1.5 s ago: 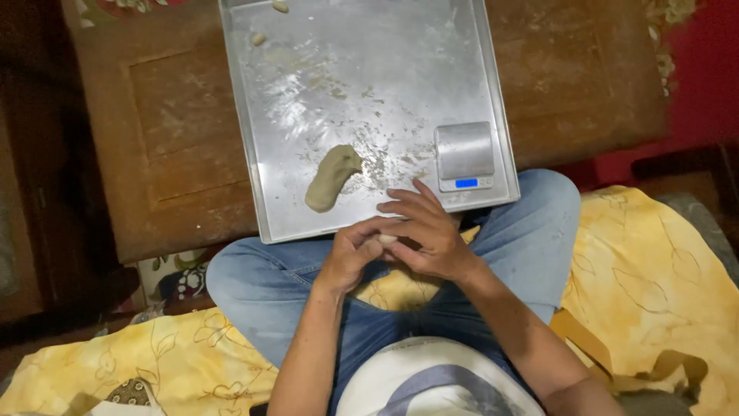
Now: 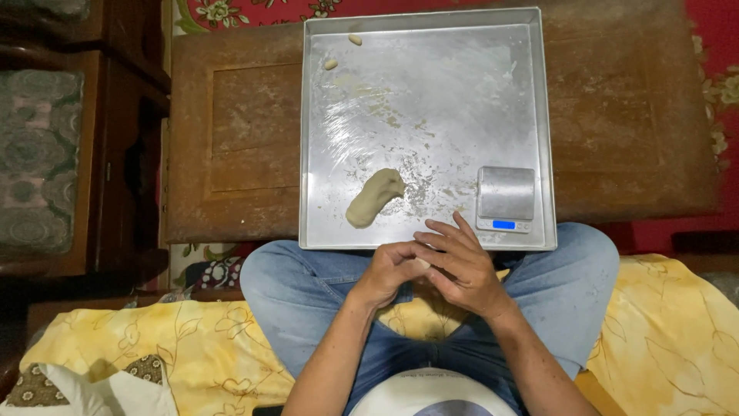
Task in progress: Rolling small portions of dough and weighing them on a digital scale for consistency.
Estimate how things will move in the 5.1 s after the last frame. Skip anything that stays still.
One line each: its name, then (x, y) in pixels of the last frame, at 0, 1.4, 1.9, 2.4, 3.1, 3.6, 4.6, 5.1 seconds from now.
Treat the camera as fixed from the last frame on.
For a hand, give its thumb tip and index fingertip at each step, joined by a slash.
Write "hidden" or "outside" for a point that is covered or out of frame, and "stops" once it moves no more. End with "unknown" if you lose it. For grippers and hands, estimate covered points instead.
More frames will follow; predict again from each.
small oval dough piece: (421, 265) (460, 275) (439, 285) (427, 291) (444, 298) (419, 284) (404, 215) (350, 87)
left hand: (427, 262)/(430, 261) (404, 324)/(438, 223) (421, 292)/(426, 197) (372, 288)/(423, 208) (374, 280)/(430, 218) (367, 249)/(390, 179) (352, 203)/(407, 181) (299, 85)/(334, 96)
right hand: (422, 270)/(414, 254) (511, 290)/(479, 194) (467, 317)/(468, 207) (445, 351)/(452, 234) (466, 318)/(483, 206) (452, 331)/(450, 224) (485, 184)/(475, 124) (506, 205)/(502, 169)

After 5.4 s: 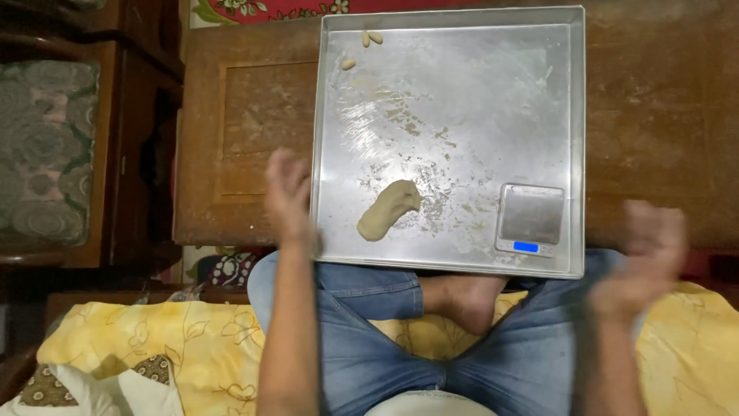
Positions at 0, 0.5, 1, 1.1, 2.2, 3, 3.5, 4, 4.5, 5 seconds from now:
square metal tray: (449, 139) (449, 139) (449, 139) (449, 139) (449, 139) (437, 140) (428, 162) stops
left hand: (277, 165)/(287, 148) (185, 247)/(229, 259) (195, 238)/(237, 251) (199, 235)/(239, 251) (275, 218)/(285, 226) (306, 236)/(307, 225) (304, 252)/(297, 235) (397, 243)/(387, 202) (394, 235)/(386, 203) (391, 233)/(383, 204)
right hand: (660, 248)/(671, 216) (736, 226)/(716, 242) (722, 261)/(705, 248) (719, 250)/(703, 238) (578, 232)/(578, 218) (581, 226)/(578, 213) (585, 240)/(580, 228) (404, 234)/(406, 216) (406, 223)/(409, 216) (486, 221)/(480, 214)

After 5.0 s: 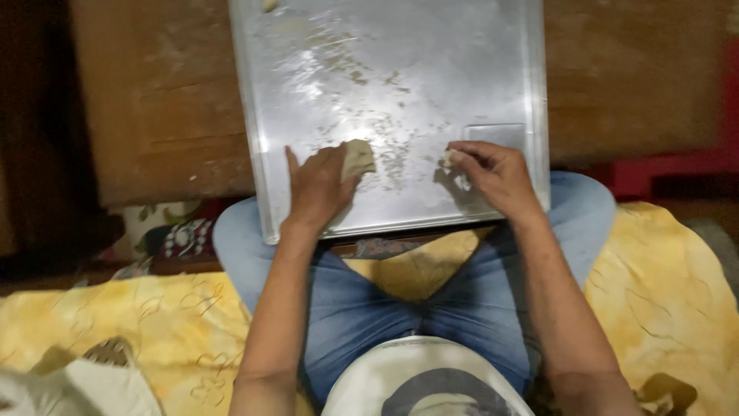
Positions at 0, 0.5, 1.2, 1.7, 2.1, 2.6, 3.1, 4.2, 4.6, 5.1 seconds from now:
small pinch of dough: (451, 157) (465, 169) (448, 168) (463, 160) (494, 154) stops
left hand: (355, 180)/(343, 147) (355, 181)/(344, 147) (352, 179)/(343, 148) (353, 180)/(343, 148) (353, 182)/(343, 149) (354, 180)/(343, 148) (354, 177)/(343, 148) (357, 171)/(343, 148) (357, 178)/(342, 150) (354, 176)/(310, 135)
right hand: (457, 155)/(450, 149) (475, 159)/(469, 153) (482, 173)/(479, 169) (466, 165)/(468, 155) (495, 155)/(499, 148) (378, 181)/(382, 165) (368, 174)/(373, 166) (520, 157)/(514, 151) (520, 150)/(514, 137) (491, 155)/(493, 143)

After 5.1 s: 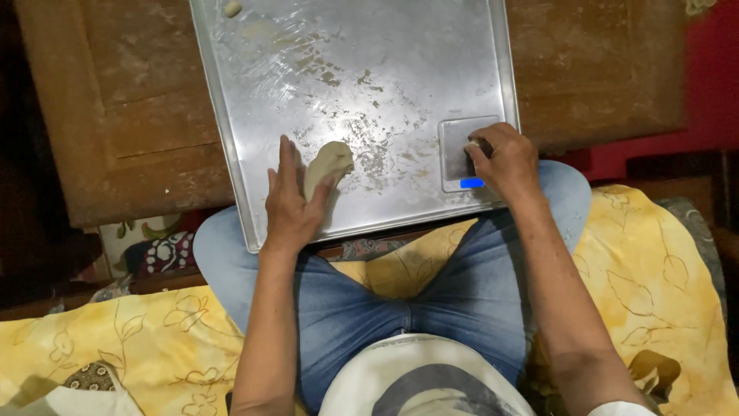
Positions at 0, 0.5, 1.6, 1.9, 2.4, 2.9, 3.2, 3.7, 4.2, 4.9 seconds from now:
small pinch of dough: (475, 143) (387, 187) (378, 218) (383, 217) (384, 225) (391, 231) (386, 237) (386, 226) (382, 224) (391, 241)
left hand: (332, 178)/(285, 140) (384, 194)/(382, 175) (384, 215)/(380, 200) (388, 214)/(375, 192) (383, 216)/(400, 214) (389, 218)/(391, 218) (376, 231)/(387, 223) (387, 218)/(385, 219) (390, 221)/(396, 225) (395, 233)/(405, 233)
right hand: (468, 148)/(470, 136) (402, 182)/(400, 169) (386, 225)/(395, 218) (385, 230)/(376, 207) (388, 228)/(380, 218) (385, 236)/(385, 221) (381, 245)/(374, 225) (381, 237)/(384, 224) (377, 243)/(378, 217) (387, 244)/(383, 234)

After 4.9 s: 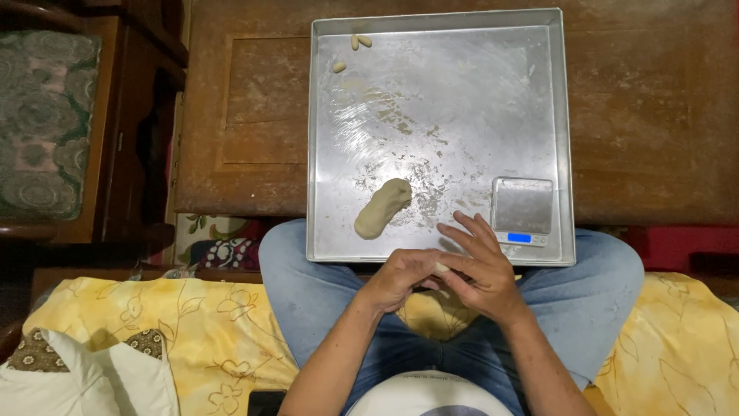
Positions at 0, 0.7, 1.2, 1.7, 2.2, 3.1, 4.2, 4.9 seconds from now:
small pinch of dough: (441, 267) (440, 253) (448, 249) (446, 253) (440, 266) (462, 243) (450, 227) (449, 232)
left hand: (445, 262)/(454, 264) (435, 247)/(444, 250) (442, 250)/(452, 234) (443, 250)/(447, 243) (433, 265)/(432, 262) (405, 235)/(418, 212) (454, 233)/(450, 220) (441, 232)/(443, 222)
right hand: (437, 269)/(435, 259) (439, 258)/(439, 247) (436, 262)/(454, 236) (446, 257)/(446, 248) (445, 273)/(449, 263) (463, 249)/(470, 233) (448, 231)/(456, 220) (452, 238)/(456, 225)

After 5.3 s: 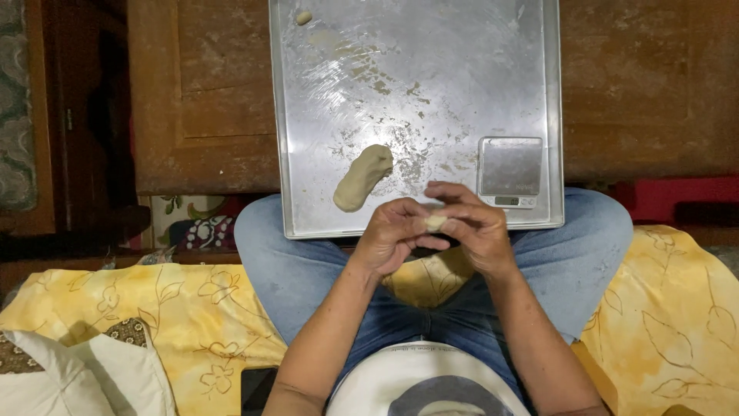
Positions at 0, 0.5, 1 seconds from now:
small pinch of dough: (435, 222) (427, 209) hidden
left hand: (425, 224)/(426, 217) (425, 211)/(429, 204) (438, 213)/(441, 204)
right hand: (439, 224)/(436, 214) (425, 221)/(424, 193) (430, 238)/(424, 181)

